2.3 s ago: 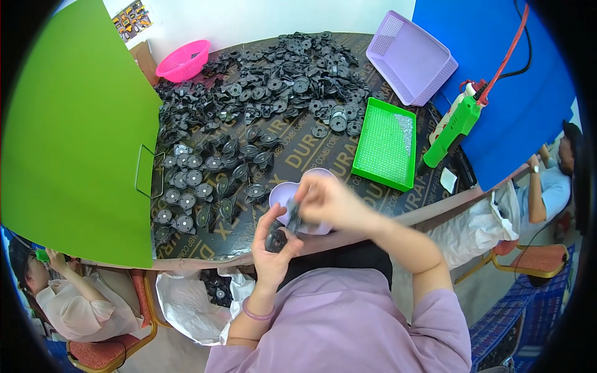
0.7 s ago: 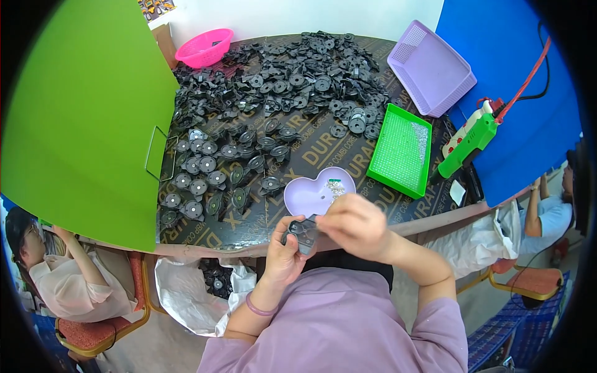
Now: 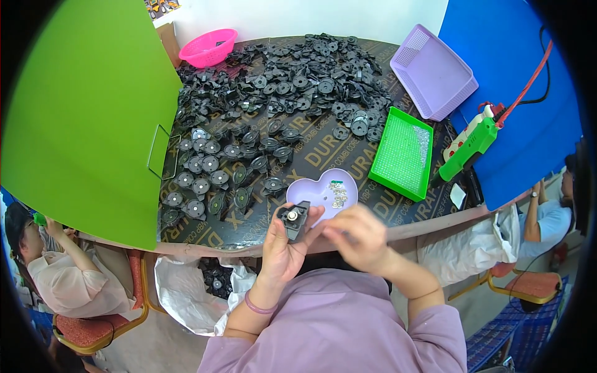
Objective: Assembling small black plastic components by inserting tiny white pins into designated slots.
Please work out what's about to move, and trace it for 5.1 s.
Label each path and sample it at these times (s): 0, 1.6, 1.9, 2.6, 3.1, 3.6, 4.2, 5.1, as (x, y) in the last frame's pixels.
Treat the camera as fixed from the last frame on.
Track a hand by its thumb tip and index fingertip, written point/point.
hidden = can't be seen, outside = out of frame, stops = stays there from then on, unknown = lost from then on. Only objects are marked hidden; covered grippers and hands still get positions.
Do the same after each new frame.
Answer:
black plastic bracket: (294, 221) (308, 244) (302, 246) (305, 153) stops
black plastic disc: hidden (313, 235) (303, 232) (305, 150) stops
black plastic bracket: hidden hidden hidden hidden hidden (288, 212) (277, 221) (296, 221)
black plastic disc: (341, 132) (341, 132) (341, 132) (341, 132) (341, 132) (341, 132) (337, 132) (332, 175)
small silver metal pin: (292, 215) (314, 235) hidden hidden hidden hidden hidden hidden
left hand: (273, 220)/(291, 203) (290, 232)/(318, 221) (287, 232)/(307, 219) (275, 227)/(278, 206) (287, 231)/(288, 209) (278, 221)/(280, 200) (260, 219)/(274, 206) (278, 218)/(292, 207)
right hand: (328, 231)/(330, 221) (314, 226)/(313, 216) (319, 254)/(314, 229) (324, 141)/(324, 131) (322, 116)/(319, 109) (302, 223)/(297, 210) (341, 137)/(337, 132) (338, 208)/(337, 201)

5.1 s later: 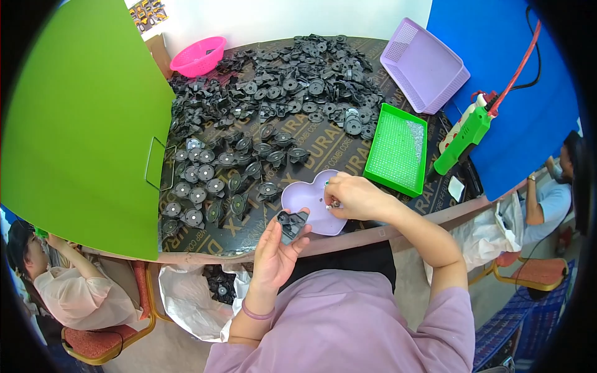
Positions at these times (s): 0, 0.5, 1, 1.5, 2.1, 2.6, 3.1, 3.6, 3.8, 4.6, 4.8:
black plastic bracket: (292, 225) (305, 233) (306, 229) (312, 235) (306, 245) (309, 246) (308, 246) (299, 240) (316, 160) (294, 162) (294, 162)
black plastic disc: (326, 176) (320, 222) (332, 195) (334, 226) (309, 232) (314, 232) (311, 234) (300, 228) (315, 157) (294, 159) (294, 159)
left hand: (273, 223)/(287, 210) (292, 229)/(308, 214) (288, 227)/(303, 215) (292, 229)/(313, 219) (292, 231)/(316, 223) (296, 232)/(317, 222) (295, 232)/(314, 221) (289, 231)/(305, 217) (277, 226)/(290, 209) (279, 233)/(280, 213) (279, 235)/(280, 217)
right hand: (334, 209)/(333, 202) (317, 231)/(314, 221) (336, 201)/(339, 167) (330, 217)/(329, 217) (320, 248)/(301, 222) (326, 250)/(305, 219) (327, 255)/(315, 233) (317, 240)/(310, 225) (320, 169)/(317, 153) (332, 121)/(325, 110) (324, 122)/(316, 107)

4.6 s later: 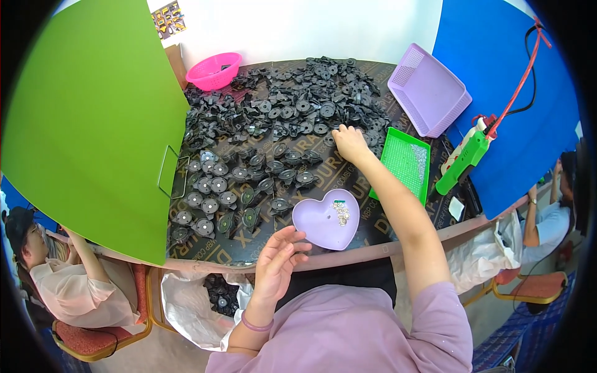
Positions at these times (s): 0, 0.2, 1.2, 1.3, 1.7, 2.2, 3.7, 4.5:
black plastic bracket: hidden hidden (351, 156) (354, 155) (311, 237) (294, 247) (319, 255) (316, 250)
left hand: (289, 246)/(291, 227) (289, 248)/(291, 231) (294, 248)/(293, 237) (295, 247)/(294, 236) (303, 241)/(303, 218) (272, 243)/(290, 231) (304, 249)/(319, 237) (297, 247)/(313, 235)
right hand: (340, 143)/(334, 132) (333, 143)/(326, 129) (352, 164)/(361, 153) (353, 163)/(360, 151) (318, 245)/(315, 225) (346, 222)/(346, 215) (331, 260)/(328, 248) (361, 232)/(363, 212)

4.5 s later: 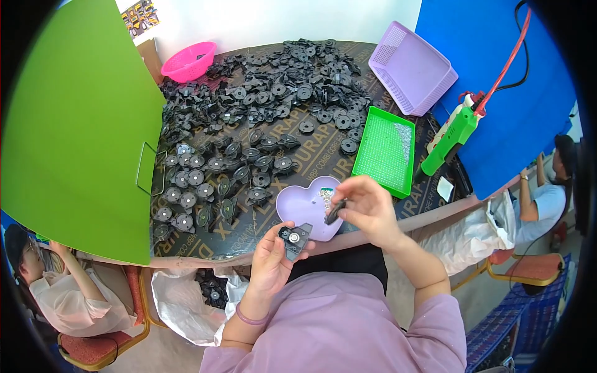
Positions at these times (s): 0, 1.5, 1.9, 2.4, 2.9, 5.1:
black plastic bracket: (295, 240) (301, 260) (297, 263) (314, 152) stops
black plastic disc: (335, 211) (306, 248) (301, 250) (313, 149) stops
left hand: (275, 237)/(292, 223) (285, 245)/(310, 233) (284, 244)/(305, 230) (271, 235)/(283, 219) (272, 241)/(275, 220) (255, 244)/(254, 232)
right hand: (342, 218)/(342, 197) (311, 265)/(300, 238) (311, 266)/(301, 246) (315, 158)/(313, 147) (273, 185)/(268, 175) (271, 122)/(279, 106)

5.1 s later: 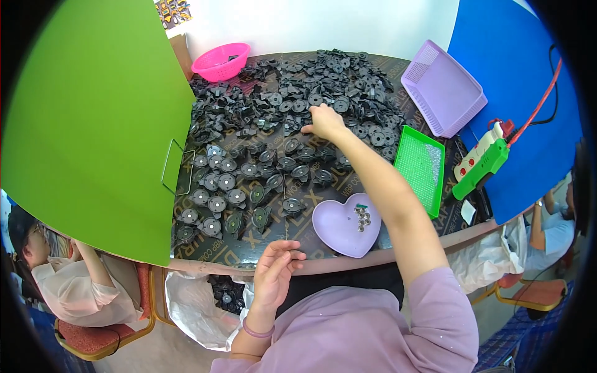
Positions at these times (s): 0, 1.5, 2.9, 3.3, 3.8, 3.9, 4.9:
black plastic bracket: hidden (327, 249) (338, 260) (325, 286) (322, 273) (321, 271) hidden
black plastic disc: hidden hidden (358, 238) (340, 279) (330, 264) (330, 261) hidden
small silver metal pin: hidden hidden (336, 258) (337, 278) hidden hidden hidden
left hand: (286, 255)/(286, 243) (308, 245)/(323, 231) (317, 253)/(336, 240) (316, 262)/(342, 265) (318, 254)/(334, 250) (319, 253)/(334, 248) (290, 256)/(296, 247)
right hand: (304, 131)/(313, 117) (370, 244)/(367, 237) (370, 235)/(369, 228) (362, 276)/(353, 278) (342, 281)/(335, 268) (342, 276)/(335, 264) (290, 123)/(296, 117)

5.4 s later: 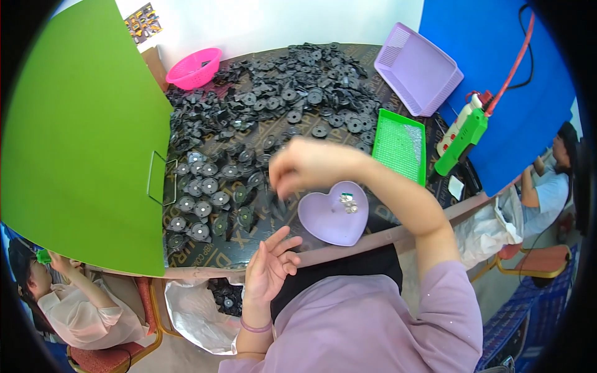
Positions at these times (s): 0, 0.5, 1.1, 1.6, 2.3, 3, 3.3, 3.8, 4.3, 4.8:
black plastic bracket: (276, 207) (322, 252) (314, 252) (312, 253) (308, 253) (254, 256) (244, 254) (297, 253) (299, 249) (294, 253)
left hand: (261, 242)/(283, 232) (310, 249)/(321, 237) (301, 251)/(307, 232) (300, 254)/(307, 235) (295, 254)/(301, 236) (240, 260)/(244, 240) (230, 258)/(232, 238) (280, 255)/(287, 231) (274, 237)/(291, 225) (273, 249)/(285, 231)
right hand: (282, 190)/(282, 184) (360, 206)/(356, 197) (347, 201)/(348, 195) (352, 194)/(353, 190) (340, 205)/(336, 202) (226, 57)/(230, 58) (228, 45)/(224, 42) (471, 176)/(473, 172) (487, 185)/(485, 182) (352, 153)/(351, 145)

